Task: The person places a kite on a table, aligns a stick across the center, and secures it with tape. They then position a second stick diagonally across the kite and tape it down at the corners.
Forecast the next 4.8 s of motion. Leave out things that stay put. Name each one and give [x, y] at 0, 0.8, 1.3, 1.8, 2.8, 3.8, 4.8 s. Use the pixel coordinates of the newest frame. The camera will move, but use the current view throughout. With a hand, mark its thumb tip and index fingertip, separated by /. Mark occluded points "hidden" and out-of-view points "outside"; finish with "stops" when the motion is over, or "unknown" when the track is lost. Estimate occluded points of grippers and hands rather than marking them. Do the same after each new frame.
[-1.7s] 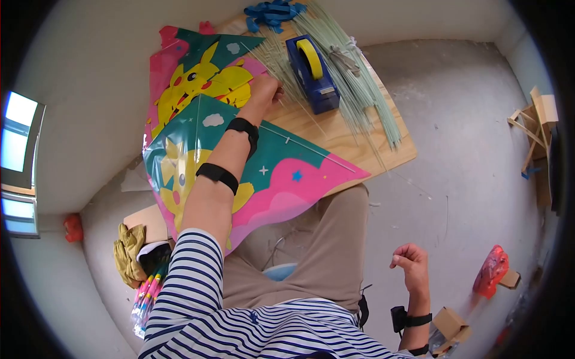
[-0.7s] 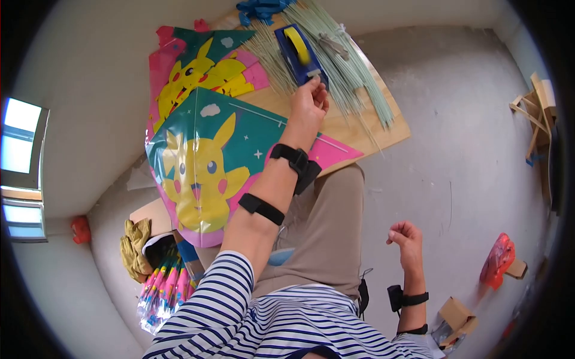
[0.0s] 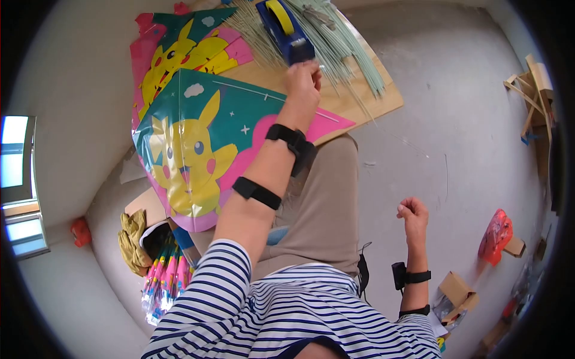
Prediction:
small piece of clear tape: [317, 66] [177, 70] [130, 96] [150, 89] [173, 77] [186, 76] [196, 75]
left hand: [316, 59]/[312, 62] [171, 71]/[168, 66] [132, 98]/[128, 90] [146, 90]/[145, 85] [173, 77]/[170, 74] [187, 77]/[185, 75] [197, 76]/[195, 75]
right hand: [400, 208]/[400, 208] [392, 186]/[393, 185] [365, 152]/[367, 151] [347, 127]/[350, 129] [339, 118]/[345, 118] stops

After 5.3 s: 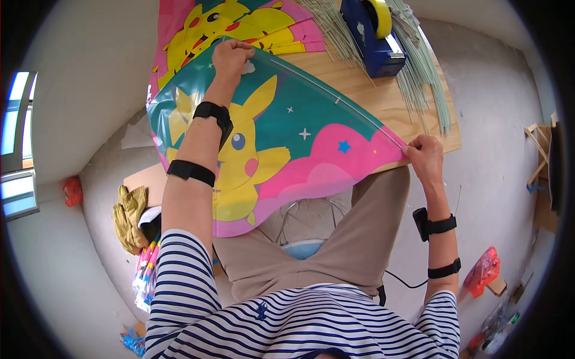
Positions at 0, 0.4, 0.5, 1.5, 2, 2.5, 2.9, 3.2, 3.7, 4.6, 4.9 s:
small piece of clear tape: [252, 50] [255, 50] [256, 50] [259, 53] [259, 52] [265, 55] hidden hidden hidden hidden hidden
left hand: [252, 52]/[251, 48] [254, 51]/[252, 47] [256, 51]/[253, 47] [258, 52]/[255, 52] [259, 53]/[255, 51] [268, 61]/[262, 47] [277, 87]/[264, 59] stops
right hand: [405, 148]/[411, 150] [405, 148]/[411, 150] [405, 148]/[411, 149] [407, 148]/[412, 150] [406, 149]/[411, 150] [406, 148]/[411, 149] [408, 148]/[413, 150] [411, 154]/[419, 157] [307, 73]/[304, 71] [278, 60]/[278, 58] [287, 65]/[287, 64]

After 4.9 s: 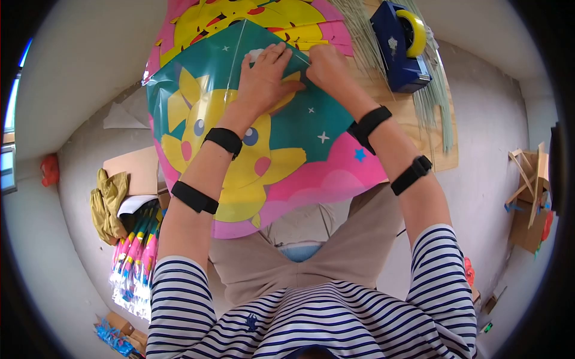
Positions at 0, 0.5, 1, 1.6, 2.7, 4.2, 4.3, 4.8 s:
small piece of clear tape: hidden hidden hidden hidden [424, 78] [421, 106] [409, 117] [365, 110]
left hand: [299, 84]/[289, 51] [301, 84]/[289, 50] [331, 100]/[333, 80] [334, 104]/[339, 86] [325, 230]/[326, 216] [335, 232]/[337, 218] [338, 228]/[341, 212] [359, 187]/[363, 163]
right hand: [314, 63]/[313, 62] [365, 102]/[364, 101] [373, 109]/[371, 108] [393, 139]/[392, 137] [425, 66]/[424, 70] [420, 103]/[417, 102] [411, 113]/[407, 114] [373, 112]/[373, 111]

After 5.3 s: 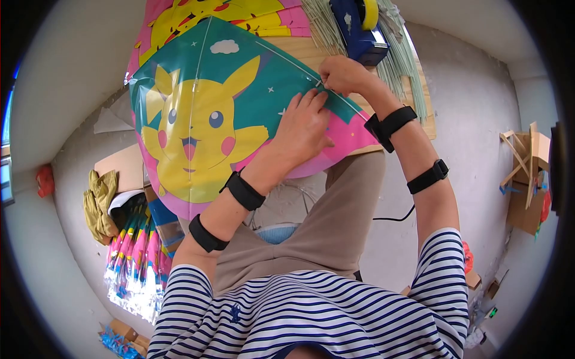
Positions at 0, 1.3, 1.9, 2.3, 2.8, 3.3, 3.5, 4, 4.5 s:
small piece of clear tape: hidden hidden [383, 37] [381, 40] [384, 44] [386, 65] [382, 60] [376, 63] [331, 84]
right hand: [331, 86]/[332, 84] [328, 81]/[328, 80] [392, 36]/[395, 41] [384, 37]/[385, 42] [390, 38]/[389, 44] [395, 60]/[389, 67] [390, 58]/[384, 63] [382, 60]/[380, 62] [333, 84]/[338, 86]

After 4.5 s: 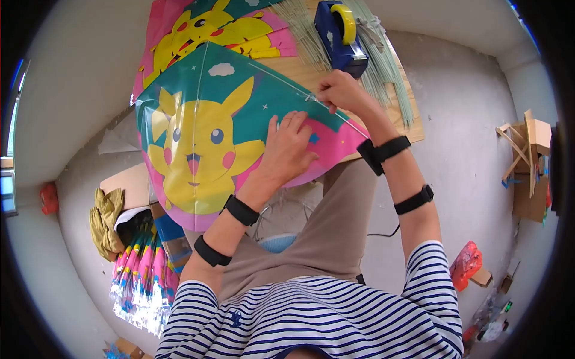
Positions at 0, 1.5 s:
small piece of clear tape: [318, 97] [305, 95]
right hand: [320, 97]/[324, 99] [306, 92]/[312, 90]

